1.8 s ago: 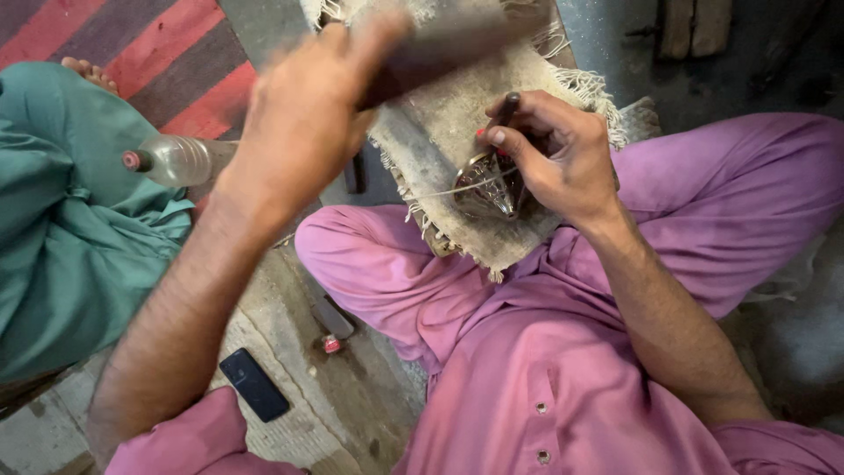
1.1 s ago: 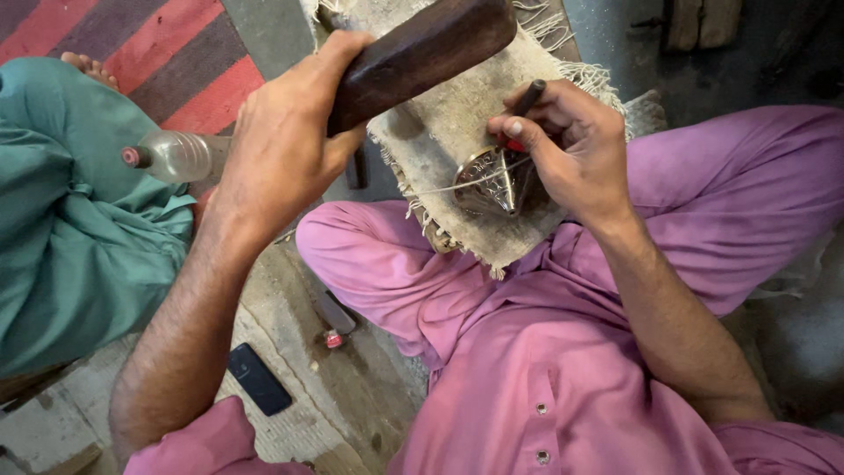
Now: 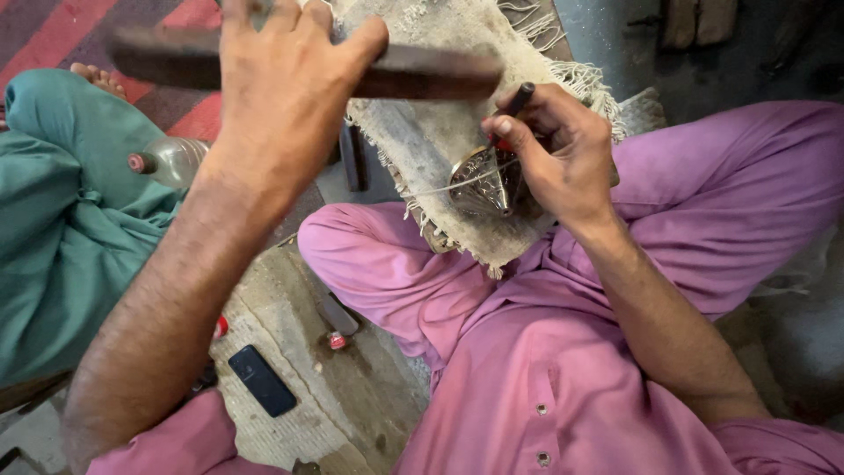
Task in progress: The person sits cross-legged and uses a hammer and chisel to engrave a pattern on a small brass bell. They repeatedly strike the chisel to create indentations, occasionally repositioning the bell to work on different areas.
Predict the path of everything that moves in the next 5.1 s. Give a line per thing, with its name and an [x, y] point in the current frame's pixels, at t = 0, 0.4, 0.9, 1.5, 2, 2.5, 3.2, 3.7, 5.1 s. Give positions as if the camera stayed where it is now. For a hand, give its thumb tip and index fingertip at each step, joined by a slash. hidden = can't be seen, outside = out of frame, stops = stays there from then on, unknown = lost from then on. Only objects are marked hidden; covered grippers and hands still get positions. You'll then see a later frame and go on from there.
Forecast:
dark wooden mallet bar: [306, 66] [383, 54] [387, 65] [360, 63] [399, 50] [359, 72] [382, 196] [370, 242] [360, 236]
small metal chisel: [512, 111] [509, 112] [508, 111] [506, 111] [507, 111] [543, 102] hidden hidden [461, 168]
conical brass bell: [487, 182] [487, 182] [487, 182] [487, 182] [487, 182] [487, 182] [487, 182] [498, 185] [468, 204]
left hand: [347, 57]/[371, 32] [377, 93]/outside [371, 82]/[402, 20] [372, 56]/[405, 13] [388, 96]/outside [342, 113]/[356, 26] [414, 216]/[370, 161] [513, 230]/[495, 174] [383, 245]/[358, 222]
right hand: [499, 120]/[502, 113] [498, 121]/[501, 110] [499, 120]/[500, 112] [496, 121]/[497, 106] [498, 121]/[497, 108] [536, 108]/[532, 98] [625, 424]/[627, 409] [696, 346]/[718, 307] [453, 179]/[451, 157]

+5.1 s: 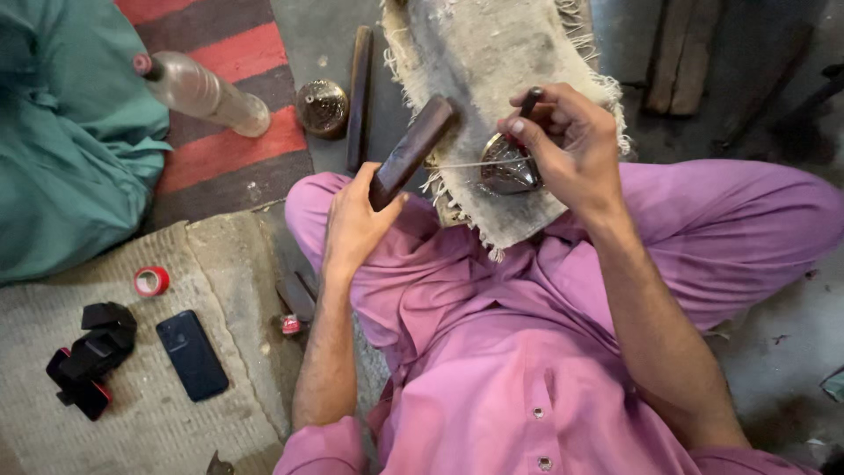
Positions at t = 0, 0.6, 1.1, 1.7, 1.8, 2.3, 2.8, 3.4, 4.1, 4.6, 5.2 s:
dark wooden mallet bar: [393, 174] [393, 135] [392, 98] [397, 90] [408, 74] [414, 75] [396, 83] [396, 80] [378, 116] [357, 208] [409, 190]
small metal chisel: [524, 113] [509, 117] [506, 120] [510, 113] [510, 111] [510, 111] [511, 112] [513, 111] [589, 81] [526, 89] [532, 91]
left hand: [404, 197]/[383, 170] [390, 162]/[385, 114] [365, 104]/[410, 48] [386, 122]/[407, 39] [397, 112]/[401, 28] [391, 109]/[416, 29] [381, 79]/[429, 26] [378, 72]/[426, 23] [382, 144]/[375, 79] [392, 213]/[362, 202] [431, 209]/[402, 180]
right hand: [513, 123]/[517, 102] [505, 122]/[508, 100] [502, 124]/[506, 107] [505, 117]/[510, 94] [503, 117]/[511, 93] [503, 117]/[508, 89] [506, 117]/[510, 84] [506, 117]/[506, 91] [578, 82]/[580, 63] [519, 99]/[514, 87] [523, 99]/[523, 82]

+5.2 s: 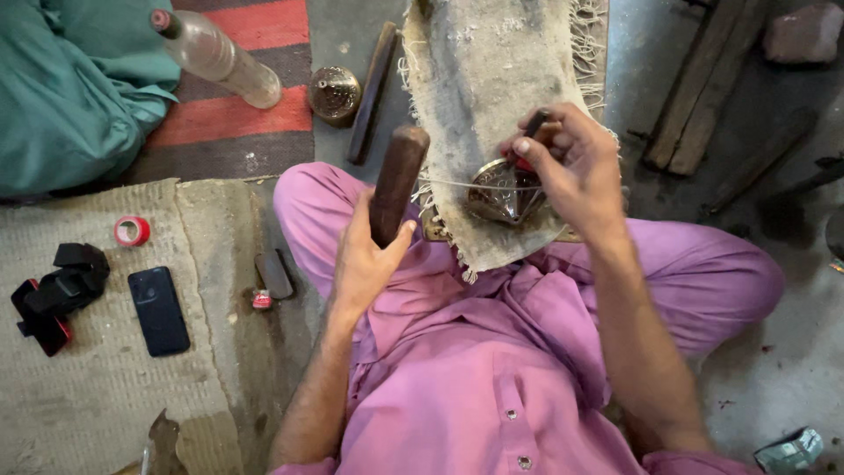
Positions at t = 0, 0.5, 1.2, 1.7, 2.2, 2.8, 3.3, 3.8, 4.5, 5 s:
dark wooden mallet bar: [392, 205] [408, 123] [409, 67] [451, 69] [451, 71] [460, 64] [431, 69] [432, 63] [445, 77] [466, 58]
small metal chisel: [526, 135] [532, 134] [536, 131] [530, 131] [531, 131] [534, 130] [533, 133] [533, 131] [553, 133] [552, 131]
left hand: [412, 224]/[389, 191] [395, 147]/[414, 90] [397, 72]/[461, 20] [436, 100]/[472, 12] [423, 105]/[464, 30] [440, 94]/[474, 21] [429, 59]/[477, 31] [428, 55]/[482, 29] [426, 99]/[460, 36] [442, 63]/[494, 19]
right hand: [516, 140]/[519, 125] [523, 141]/[529, 118] [526, 137]/[532, 121] [522, 134]/[530, 114] [521, 134]/[529, 107] [522, 128]/[529, 101] [523, 130]/[529, 107] [523, 132]/[527, 108] [544, 132]/[548, 119] [539, 134]/[545, 122]

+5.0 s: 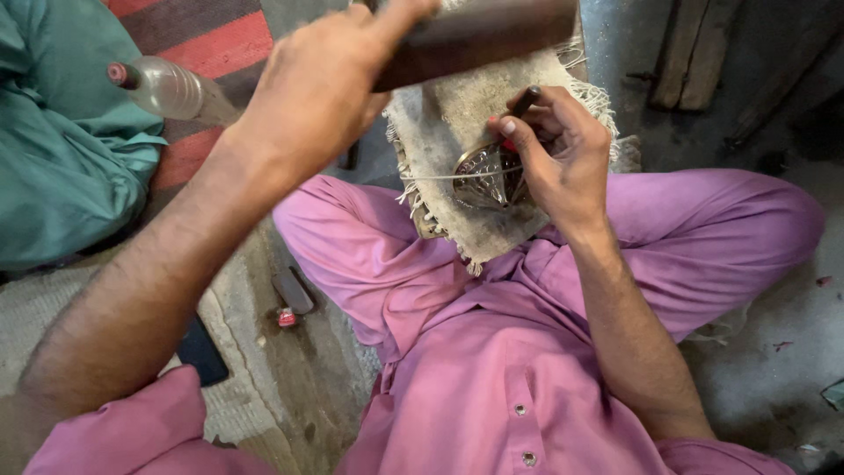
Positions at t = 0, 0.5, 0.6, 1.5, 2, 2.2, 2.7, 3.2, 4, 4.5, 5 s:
dark wooden mallet bar: [402, 55] [389, 40] [387, 49] [392, 48] [418, 41] [412, 38] [391, 48] [391, 46] [398, 28] [421, 36] [423, 40]
small metal chisel: [518, 111] [520, 107] [520, 106] [517, 110] [518, 108] [518, 108] [517, 108] [536, 107] [532, 112] [537, 108] [538, 109]
left hand: [380, 66]/[420, 7] [373, 77]/outside [371, 77]/[408, 2] [393, 62]/[426, 8] [402, 69]/outside [404, 68]/outside [394, 42]/outside [373, 83]/[394, 7] [420, 31]/outside [402, 66]/outside [423, 50]/outside
right hand: [505, 117]/[509, 102] [506, 108]/[513, 94] [505, 107]/[514, 91] [501, 104]/[507, 86] [501, 106]/[507, 87] [504, 108]/[509, 89] [505, 109]/[509, 90] [522, 106]/[525, 91] [515, 110]/[523, 97] [525, 109]/[531, 97] [521, 105]/[528, 91]

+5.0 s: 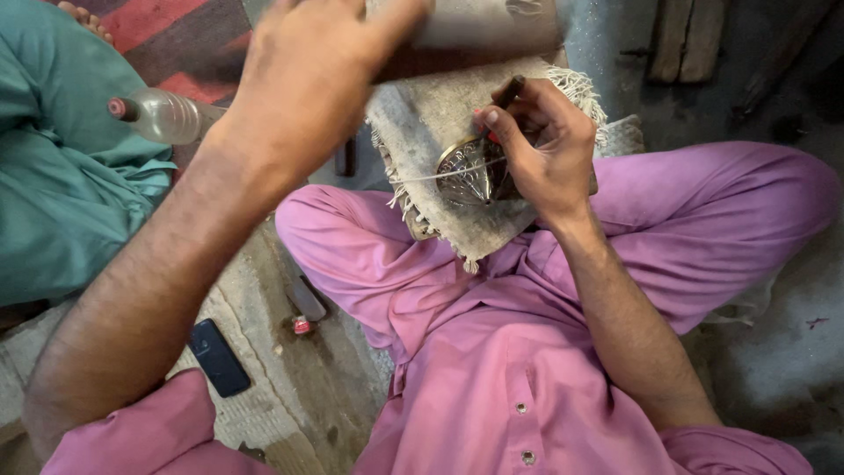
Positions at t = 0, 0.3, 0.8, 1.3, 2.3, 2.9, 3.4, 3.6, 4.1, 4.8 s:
dark wooden mallet bar: [382, 47] [370, 42] [395, 32] [359, 42] [370, 172] [362, 195] stops
small metal chisel: [502, 104] [503, 103] [504, 102] [502, 103] [611, 113] [609, 140] [593, 145] [554, 154] [450, 170] [459, 156]
conical brass bell: [472, 174] [472, 174] [472, 174] [472, 174] [472, 174] [491, 173] [483, 176] [483, 176] [462, 184] [463, 191]
left hand: [377, 59]/[404, 1] [378, 53]/[412, 1] [382, 52]/outside [377, 40]/[403, 3] [399, 199]/[361, 135] [516, 212]/[460, 159] [501, 223]/[441, 187] [487, 223]/[431, 189] [410, 210]/[400, 195] [371, 212]/[357, 193]
right hand: [485, 102]/[490, 87] [487, 104]/[491, 91] [489, 107]/[492, 92] [488, 103]/[491, 93] [612, 80]/[619, 69] [606, 102]/[615, 87] [590, 108]/[599, 93] [535, 136]/[550, 108] [425, 154]/[433, 134] [437, 150]/[439, 130]

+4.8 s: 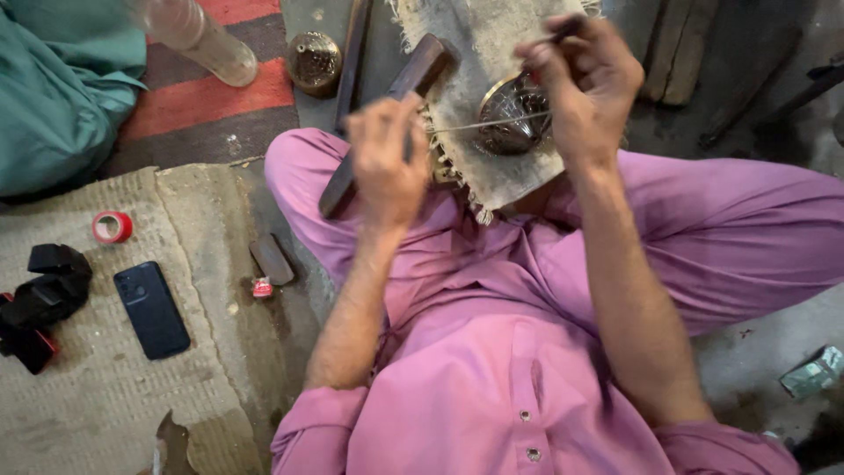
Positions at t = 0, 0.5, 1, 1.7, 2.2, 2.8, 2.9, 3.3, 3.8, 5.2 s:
dark wooden mallet bar: [386, 127] [382, 115] [377, 102] [368, 91] [373, 84] [376, 76] [376, 74] [378, 69] [380, 71] [370, 130]
small metal chisel: [554, 40] [494, 72] [491, 76] [494, 71] [493, 72] [489, 75] [489, 72] [491, 73] [492, 71] [532, 48]
left hand: [425, 112]/[416, 87] [405, 146]/[375, 102] [387, 126]/[361, 57] [347, 116]/[364, 35] [373, 105]/[351, 22] [341, 89]/[371, 38] [358, 102]/[370, 41] [364, 90]/[366, 21] [355, 75]/[372, 23] [391, 143]/[360, 98]
right hand: [534, 28]/[541, 7] [486, 82]/[492, 58] [487, 78]/[488, 57] [489, 72]/[485, 51] [483, 69]/[484, 48] [488, 73]/[480, 50] [487, 72]/[480, 51] [491, 71]/[482, 49] [485, 70]/[481, 50] [522, 48]/[531, 36]

